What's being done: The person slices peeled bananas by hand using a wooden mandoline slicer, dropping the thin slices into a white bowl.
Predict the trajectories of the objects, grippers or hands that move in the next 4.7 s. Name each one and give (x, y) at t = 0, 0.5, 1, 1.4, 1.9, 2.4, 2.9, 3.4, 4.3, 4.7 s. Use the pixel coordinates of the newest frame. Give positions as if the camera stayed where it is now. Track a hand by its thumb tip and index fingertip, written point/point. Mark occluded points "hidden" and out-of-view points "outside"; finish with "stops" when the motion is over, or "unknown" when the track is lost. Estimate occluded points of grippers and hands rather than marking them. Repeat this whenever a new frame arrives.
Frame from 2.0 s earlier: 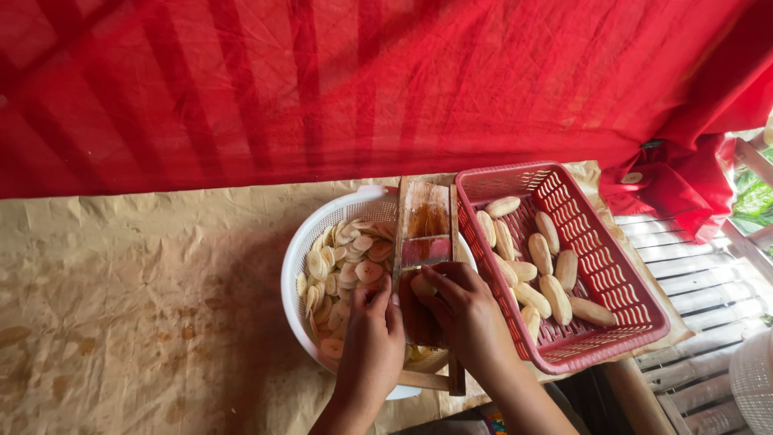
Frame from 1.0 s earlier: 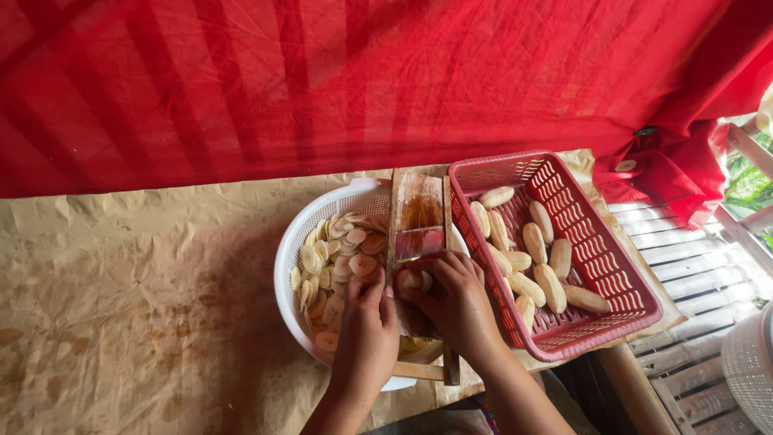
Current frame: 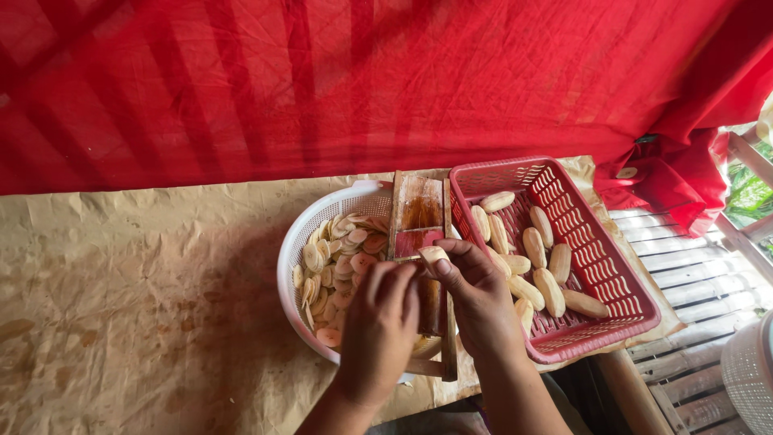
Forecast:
short peeled banana piece: (434, 257) (429, 281) (415, 269) (419, 233) (421, 249) (418, 265) (405, 277) (422, 261) (424, 256) (405, 274)
thin round banana slice: hidden (394, 289) (320, 284) stops
left hand: (414, 288)/(411, 267) (393, 298)/(378, 281) (391, 291)/(374, 262) (390, 294)/(380, 265) stops
right hand: (441, 262)/(437, 245) (428, 291)/(430, 262) (413, 280)/(418, 252) (414, 235)/(423, 219) (417, 254)/(422, 234) (418, 274)/(421, 249) (410, 288)/(408, 262) (422, 268)/(425, 246) (425, 264)/(426, 242) (409, 282)/(408, 257)

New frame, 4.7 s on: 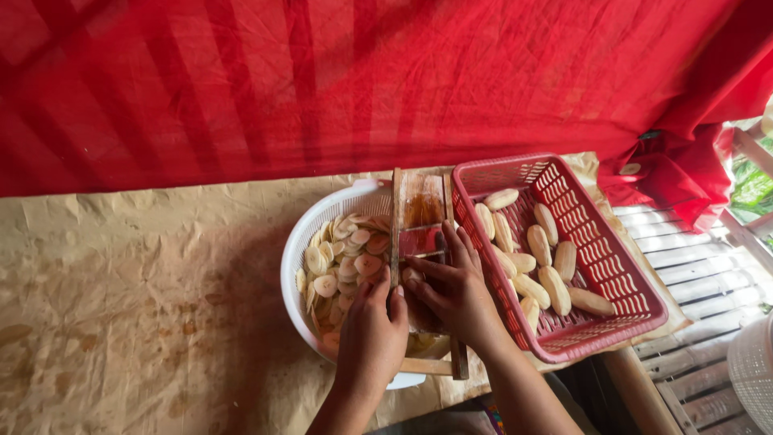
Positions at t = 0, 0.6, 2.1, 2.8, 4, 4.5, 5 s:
short peeled banana piece: (411, 277) (409, 279) (427, 250) (422, 251) (427, 261) hidden hidden
right hand: (415, 285)/(413, 259) (416, 287)/(412, 263) (429, 257)/(431, 241) (421, 252)/(423, 236) (427, 264)/(428, 253) (439, 180)/(439, 173) (492, 197)/(527, 188)

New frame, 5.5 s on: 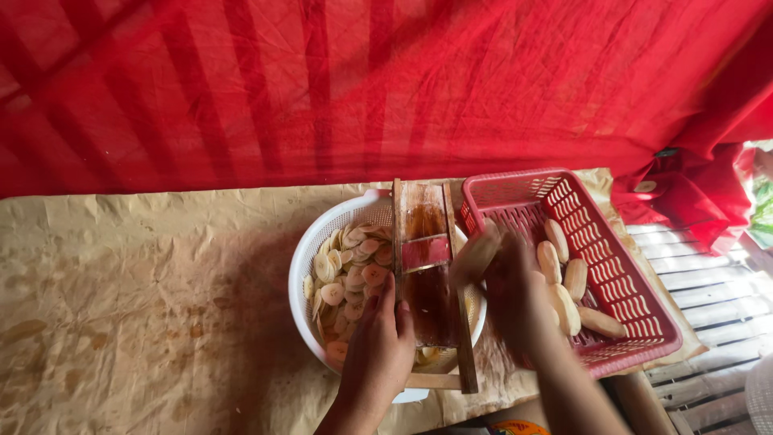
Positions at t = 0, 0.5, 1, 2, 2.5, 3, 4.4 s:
peeled banana: (476, 256) (444, 230) (431, 230) (441, 214) (449, 229) (440, 249) (441, 272)
right hand: (470, 279)/(492, 233) (435, 235)/(456, 199) (424, 235)/(441, 199) (433, 223)/(448, 192) (441, 235)/(463, 203) (438, 258)/(455, 222) (439, 283)/(459, 246)

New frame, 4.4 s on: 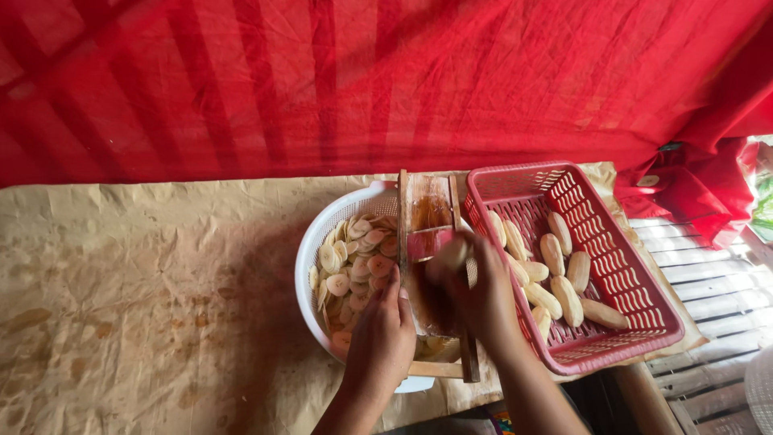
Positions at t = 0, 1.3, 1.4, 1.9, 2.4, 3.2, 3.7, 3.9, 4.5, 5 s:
peeled banana: (447, 260) (447, 276) (450, 224) (443, 253) (435, 283) (450, 209) (444, 204) (445, 203) (447, 258) (439, 306)
right hand: (443, 272)/(463, 235) (443, 286)/(459, 248) (442, 233)/(458, 201) (439, 269)/(449, 229) (429, 297)/(444, 254) (437, 218)/(455, 184) (433, 214)/(451, 182) (429, 214)/(448, 184) (446, 270)/(442, 253) (430, 314)/(437, 285)

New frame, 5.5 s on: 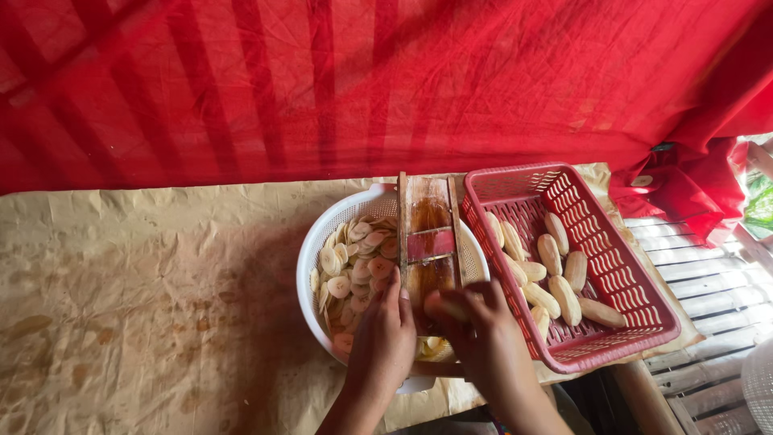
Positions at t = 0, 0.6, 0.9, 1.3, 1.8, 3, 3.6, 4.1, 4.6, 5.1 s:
peeled banana: (444, 307) (443, 317) (439, 215) (437, 259) (433, 308) (422, 250) (438, 248) (443, 295) (440, 318) (432, 284)
right hand: (439, 319)/(442, 292) (439, 321)/(435, 303) (435, 225)/(436, 215) (439, 272)/(431, 258) (429, 319)/(431, 289) (418, 267)/(429, 245) (437, 252)/(438, 239) (442, 303)/(443, 283) (445, 321)/(443, 292) (436, 304)/(437, 278)

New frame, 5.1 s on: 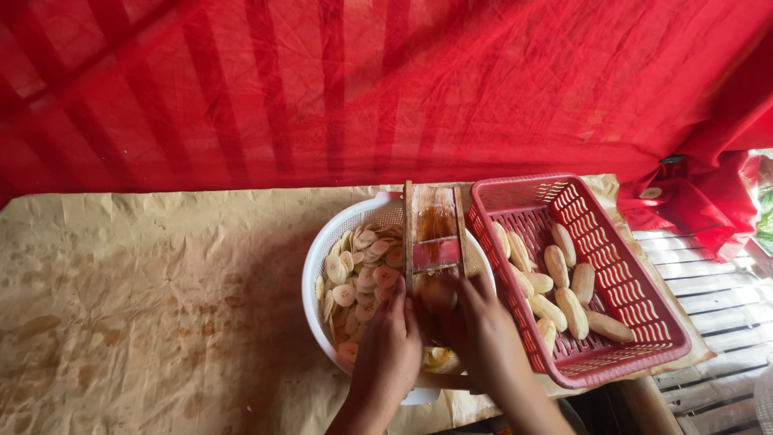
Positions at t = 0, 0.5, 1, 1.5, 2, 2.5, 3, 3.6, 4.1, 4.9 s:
peeled banana: (437, 292) (431, 268) (445, 231) (442, 219) (433, 224) (446, 253) (426, 267) (445, 259) (427, 294) (445, 231)
right hand: (441, 312)/(442, 286) (441, 282)/(442, 265) (445, 236)/(450, 221) (445, 222)/(448, 210) (436, 234)/(438, 215) (450, 258)/(449, 242) (434, 280)/(431, 267) (450, 272)/(447, 257) (435, 301)/(441, 287) (442, 233)/(450, 218)

